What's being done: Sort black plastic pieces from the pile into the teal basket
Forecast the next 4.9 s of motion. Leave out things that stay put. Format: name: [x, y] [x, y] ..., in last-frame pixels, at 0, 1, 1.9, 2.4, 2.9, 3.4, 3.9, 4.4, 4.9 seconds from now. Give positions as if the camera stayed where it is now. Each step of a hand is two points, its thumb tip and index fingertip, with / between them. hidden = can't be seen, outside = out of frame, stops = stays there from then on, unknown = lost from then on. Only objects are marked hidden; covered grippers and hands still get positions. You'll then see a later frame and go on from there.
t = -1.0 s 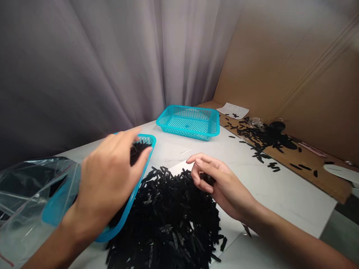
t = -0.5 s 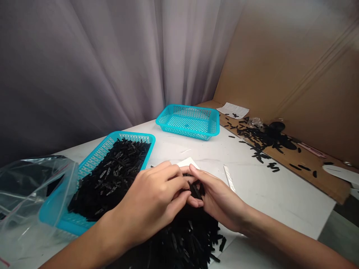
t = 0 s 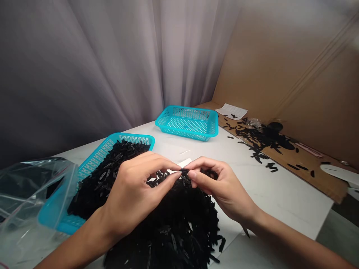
handful of black plastic pieces: [210, 175] [195, 185] [201, 189] [203, 182] [197, 181] [192, 184] [193, 186] [203, 173] [205, 171]
left hand: [177, 172]/[182, 172] [186, 192]/[189, 189] [178, 173]/[178, 169] [177, 168]/[176, 170] [152, 148]/[148, 136] [186, 186]/[185, 188] [175, 177]/[181, 178] [174, 173]/[183, 160] [179, 172]/[185, 168]
right hand: [186, 170]/[182, 171] [191, 158]/[177, 161] [182, 172]/[183, 182] [187, 163]/[196, 184] [193, 157]/[180, 162] [193, 156]/[176, 165] [180, 172]/[172, 169] [182, 169]/[179, 168] [186, 168]/[183, 166]

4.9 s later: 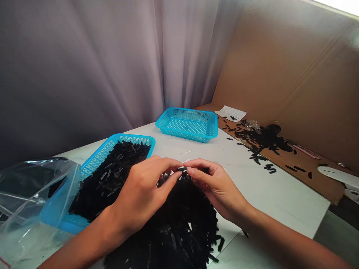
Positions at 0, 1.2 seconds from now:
right hand: [185, 169]/[183, 166] [188, 166]/[189, 173]

